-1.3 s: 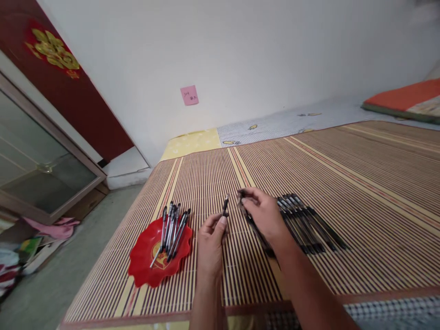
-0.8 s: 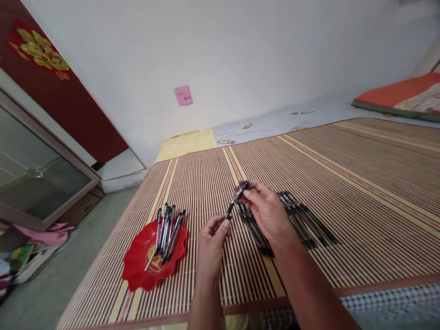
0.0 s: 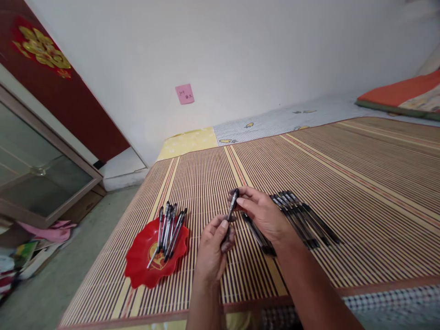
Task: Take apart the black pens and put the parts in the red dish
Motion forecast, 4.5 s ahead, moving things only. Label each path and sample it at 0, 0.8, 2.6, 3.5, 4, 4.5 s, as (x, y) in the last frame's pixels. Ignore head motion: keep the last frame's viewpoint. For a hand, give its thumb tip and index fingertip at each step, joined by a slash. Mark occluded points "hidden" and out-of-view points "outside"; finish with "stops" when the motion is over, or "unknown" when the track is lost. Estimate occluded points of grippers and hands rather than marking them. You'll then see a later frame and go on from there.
black pen: (230, 214) (229, 221) (162, 231) hidden hidden hidden
black and clear pen cap: (235, 196) (234, 197) (165, 211) hidden hidden hidden
left hand: (230, 221)/(231, 219) (228, 222)/(235, 227) (164, 240)/(164, 234) unknown
right hand: (236, 199)/(232, 194) (228, 211)/(229, 207) (228, 204)/(227, 207) (291, 176)/(280, 181) (284, 175)/(273, 181) (252, 222)/(250, 223)

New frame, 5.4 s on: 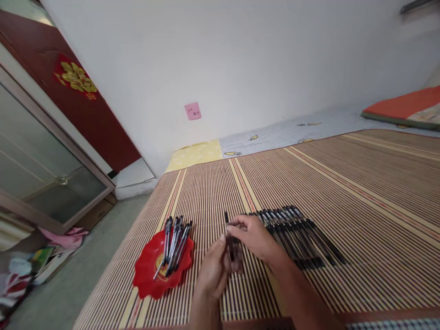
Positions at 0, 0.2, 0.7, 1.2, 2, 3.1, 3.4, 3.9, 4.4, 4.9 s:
black pen barrel: (230, 237) (232, 240) (231, 242) (226, 235) (223, 235) (217, 236) (221, 235) (222, 236) (228, 236) (234, 239)
pen refill with silver tip: hidden hidden hidden hidden (257, 241) (236, 235) (233, 228) (236, 229) (242, 226) (268, 201)
left hand: (226, 233)/(233, 241) (232, 236)/(234, 249) (233, 234)/(236, 245) (226, 233)/(228, 230) (224, 231)/(226, 233) (229, 235)/(226, 236) (234, 239)/(232, 237) (238, 239)/(234, 238) (236, 236)/(237, 232) (234, 236)/(239, 235)
right hand: (228, 227)/(227, 229) (232, 218)/(228, 219) (233, 215)/(229, 222) (244, 209)/(239, 212) (254, 232)/(248, 236) (233, 224)/(233, 227) (233, 217)/(233, 220) (238, 213)/(237, 214) (244, 210)/(247, 208) (286, 189)/(289, 191)

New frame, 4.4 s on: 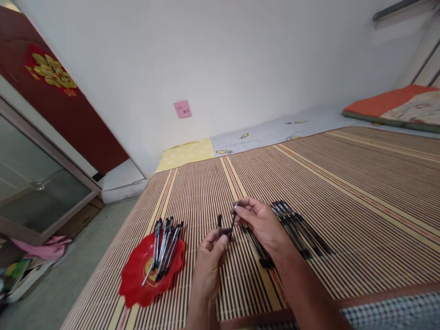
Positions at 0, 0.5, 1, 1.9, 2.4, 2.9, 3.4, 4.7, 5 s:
black pen barrel: (219, 236) (225, 238) (227, 240) (227, 245) stops
pen refill with silver tip: (232, 225) (258, 198) (256, 201) (231, 226) stops
left hand: (227, 235)/(229, 231) (225, 235)/(231, 234) (228, 237)/(232, 234) (226, 236)/(235, 249) (228, 235)/(234, 248) (229, 235)/(235, 247) (228, 234)/(235, 244) (231, 234)/(236, 248) (230, 234)/(234, 250)
right hand: (235, 208)/(237, 206) (274, 185)/(277, 187) (268, 187)/(272, 187) (234, 217)/(231, 215) (236, 212)/(229, 210) (237, 213)/(232, 209) (236, 213)/(232, 210) (237, 208)/(233, 210) (235, 212)/(232, 210)

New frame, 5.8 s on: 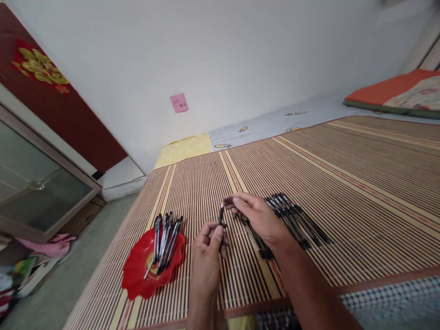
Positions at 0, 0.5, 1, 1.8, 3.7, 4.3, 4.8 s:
black pen barrel: (221, 232) (202, 231) (198, 231) (216, 228) (163, 238) (155, 245) hidden
black and clear pen cap: hidden hidden (220, 234) (249, 193) (166, 215) (157, 224) hidden
left hand: (223, 225)/(223, 229) (204, 222)/(205, 226) (199, 223)/(203, 228) (219, 228)/(219, 229) (167, 232)/(170, 231) (160, 233)/(159, 235) (174, 217)/(173, 231)
right hand: (232, 202)/(224, 203) (234, 223)/(228, 227) (227, 230)/(222, 231) (248, 195)/(247, 193) (235, 201)/(233, 200) (236, 202)/(233, 202) (281, 176)/(277, 180)

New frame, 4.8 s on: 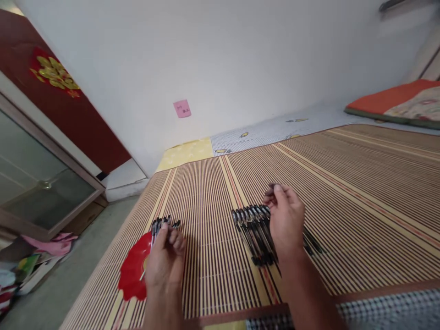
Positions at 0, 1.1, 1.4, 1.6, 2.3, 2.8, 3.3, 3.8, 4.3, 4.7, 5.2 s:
black pen barrel: hidden (221, 244) (201, 238) (201, 236) (204, 237) (204, 237) (203, 237) (204, 238) (207, 238) (203, 237) (214, 241)
pen refill with silver tip: hidden hidden hidden hidden hidden hidden (248, 240) (224, 233) (220, 230) (218, 230) (239, 204)
left hand: (170, 221)/(169, 234) (215, 230)/(216, 235) (205, 228)/(209, 233) (204, 227)/(209, 231) (212, 230)/(214, 233) (212, 230)/(215, 233) (212, 230)/(213, 234) (217, 232)/(215, 235) (221, 237)/(220, 238) (221, 237)/(216, 237) (215, 231)/(224, 247)
right hand: (273, 185)/(270, 189) (221, 237)/(223, 242) (211, 234)/(205, 236) (241, 221)/(235, 221) (243, 225)/(237, 225) (243, 230)/(242, 234) (244, 232)/(244, 234) (224, 226)/(224, 231) (222, 212)/(220, 213) (217, 218)/(218, 218) (246, 193)/(249, 193)

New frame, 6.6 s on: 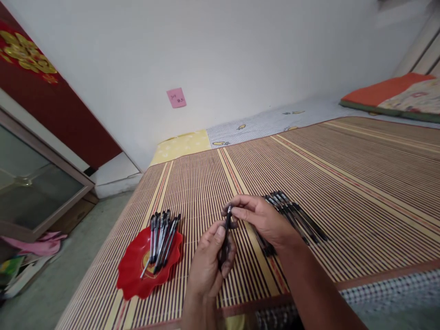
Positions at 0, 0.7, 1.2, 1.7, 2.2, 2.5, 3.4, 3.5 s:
black pen barrel: (224, 239) (225, 237) (226, 240) (225, 239) (225, 236) (224, 235) (199, 228) (200, 228)
left hand: (226, 226)/(228, 225) (229, 225)/(231, 225) (229, 225)/(230, 224) (227, 224)/(229, 224) (229, 223)/(228, 223) (228, 223)/(227, 223) (202, 219)/(201, 220) (203, 219)/(202, 221)
right hand: (230, 211)/(227, 209) (230, 209)/(227, 207) (228, 209)/(228, 208) (225, 207)/(226, 210) (225, 206)/(229, 212) (224, 206)/(229, 212) (252, 196)/(241, 191) (249, 203)/(237, 199)

